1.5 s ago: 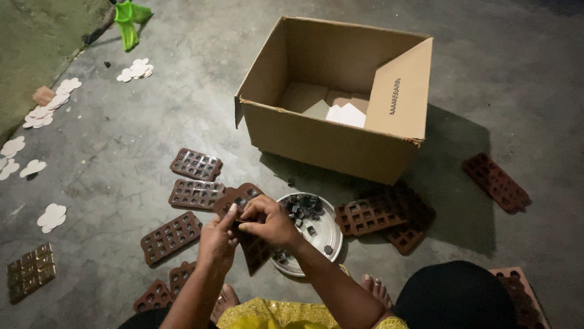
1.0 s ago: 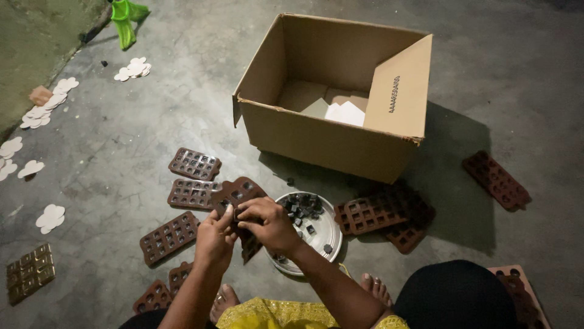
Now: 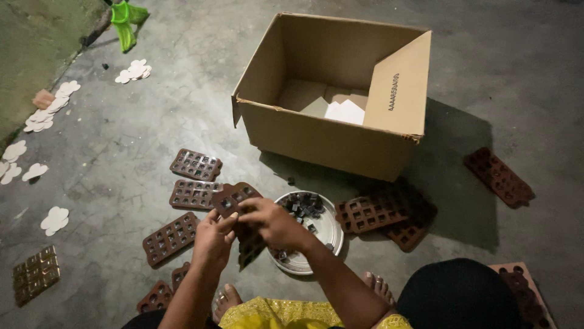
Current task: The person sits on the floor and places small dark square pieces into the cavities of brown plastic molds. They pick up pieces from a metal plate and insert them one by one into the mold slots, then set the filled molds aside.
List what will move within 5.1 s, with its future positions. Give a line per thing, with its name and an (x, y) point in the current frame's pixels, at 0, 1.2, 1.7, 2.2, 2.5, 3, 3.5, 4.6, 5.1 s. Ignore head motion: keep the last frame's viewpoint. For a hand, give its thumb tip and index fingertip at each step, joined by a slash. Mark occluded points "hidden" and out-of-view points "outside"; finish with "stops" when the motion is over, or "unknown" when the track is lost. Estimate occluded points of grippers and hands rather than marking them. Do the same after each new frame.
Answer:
brown plastic mold with square cavities: (245, 222) (249, 227) (249, 218) (244, 212) (245, 212) (244, 214) (246, 217) (251, 225) (258, 227)
left hand: (234, 215)/(231, 204) (226, 212)/(231, 211) (225, 208)/(236, 210) (226, 205)/(226, 199) (231, 205)/(232, 197) (231, 207)/(231, 192) (233, 208)/(229, 193) (233, 218)/(233, 207) (231, 217)/(228, 201)
right hand: (260, 227)/(240, 218) (301, 234)/(298, 228) (299, 233)/(297, 226) (277, 177)/(277, 179) (245, 211)/(245, 208) (241, 214)/(243, 205) (244, 217)/(248, 212) (298, 244)/(303, 233) (296, 219)/(296, 219)

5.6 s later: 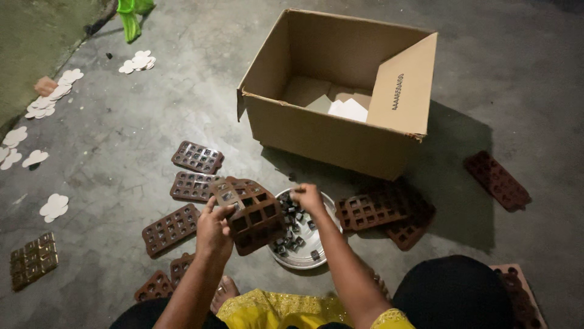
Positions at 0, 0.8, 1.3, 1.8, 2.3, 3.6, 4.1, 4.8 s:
small dark square piece: hidden hidden hidden (294, 181) (267, 189) hidden hidden hidden
left hand: (228, 210)/(216, 196) (233, 218)/(231, 204) (232, 206)/(232, 201) (232, 204)/(228, 198) (237, 203)/(234, 193) (242, 206)/(236, 195) (243, 208)/(237, 195) (239, 207)/(235, 196)
right hand: (290, 194)/(290, 191) (297, 238)/(291, 228) (293, 238)/(290, 237) (296, 185)/(296, 179) (269, 197)/(267, 187) (250, 215)/(248, 205) stops

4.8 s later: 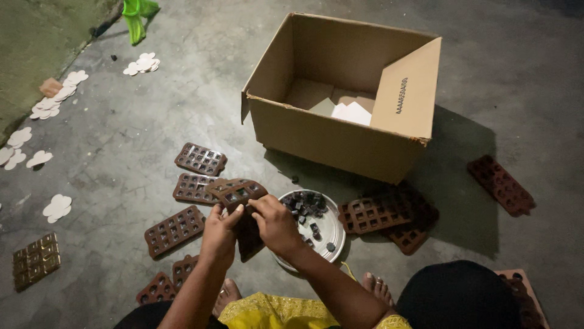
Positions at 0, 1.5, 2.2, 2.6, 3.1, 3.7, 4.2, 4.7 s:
small dark square piece: hidden hidden hidden hidden hidden hidden (295, 179) (247, 208)
left hand: (240, 207)/(236, 196) (246, 211)/(239, 199) (240, 207)/(230, 196) (236, 209)/(231, 203) (242, 208)/(244, 201) (240, 209)/(240, 203) (231, 207)/(223, 196) (236, 205)/(228, 192)
right hand: (254, 215)/(250, 201) (254, 213)/(253, 203) (256, 213)/(250, 189) (290, 200)/(292, 191) (296, 244)/(287, 225) (295, 244)/(294, 241) (293, 181)/(299, 175) (252, 215)/(252, 203)

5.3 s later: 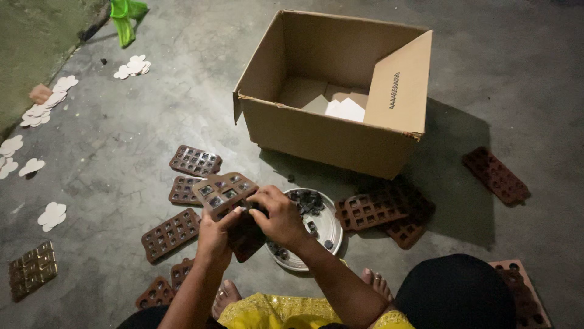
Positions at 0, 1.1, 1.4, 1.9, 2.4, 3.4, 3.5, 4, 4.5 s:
brown plastic mold with square cavities: (234, 213) (237, 214) (237, 213) (239, 213) (231, 205) (229, 200) (232, 200) (232, 200) (233, 194)
left hand: (237, 210)/(224, 199) (234, 206)/(225, 192) (241, 211)/(227, 192) (242, 213)/(228, 195) (233, 206)/(217, 190) (234, 205)/(233, 191) (238, 209)/(234, 194) (240, 209)/(236, 195) (238, 203)/(238, 184)
right hand: (253, 213)/(251, 201) (263, 204)/(261, 193) (261, 207)/(257, 195) (264, 210)/(257, 200) (264, 217)/(258, 206) (259, 216)/(253, 203) (260, 216)/(254, 202) (257, 212)/(255, 199) (284, 189)/(286, 170)

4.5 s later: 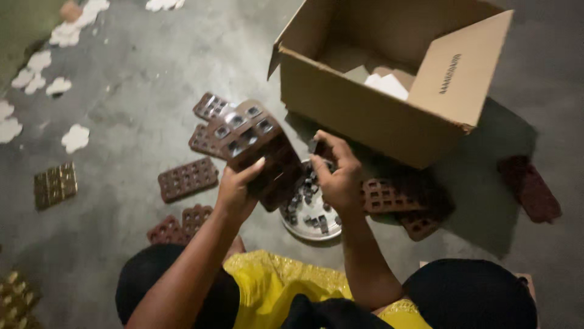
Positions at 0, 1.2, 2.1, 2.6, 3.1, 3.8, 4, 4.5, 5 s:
brown plastic mold with square cavities: (257, 153) (271, 165) (264, 173) (264, 179) (261, 182) (263, 177) (263, 176) (261, 173) (258, 169)
small dark square piece: hidden hidden hidden hidden hidden (305, 146) (279, 158) hidden hidden
left hand: (262, 163)/(263, 143) (271, 169)/(273, 153) (262, 171)/(261, 155) (259, 171)/(256, 158) (257, 173)/(255, 159) (262, 168)/(256, 154) (263, 169)/(258, 153) (260, 167)/(254, 154) (259, 168)/(252, 150)
right hand: (313, 157)/(319, 137) (299, 163)/(292, 147) (300, 151)/(302, 144) (302, 211)/(297, 193) (307, 207)/(305, 205) (302, 149)/(304, 141) (282, 165)/(282, 154) (278, 174)/(280, 166) (280, 175)/(281, 161)

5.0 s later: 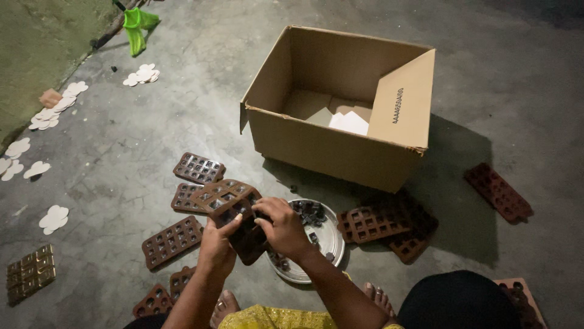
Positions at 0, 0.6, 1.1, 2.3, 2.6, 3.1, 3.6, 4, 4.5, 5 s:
brown plastic mold with square cavities: (237, 219) (239, 224) (239, 224) (244, 226) (243, 230) (244, 230) (242, 231) (243, 229) (243, 222) (241, 220)
right hand: (257, 221)/(256, 208) (263, 226)/(258, 214) (264, 224)/(256, 215) (261, 218)/(262, 190) (277, 200)/(278, 193) (294, 254)/(290, 246) (310, 256)/(308, 250) (299, 236)/(296, 232) (266, 206)/(265, 200) (255, 214)/(255, 206)

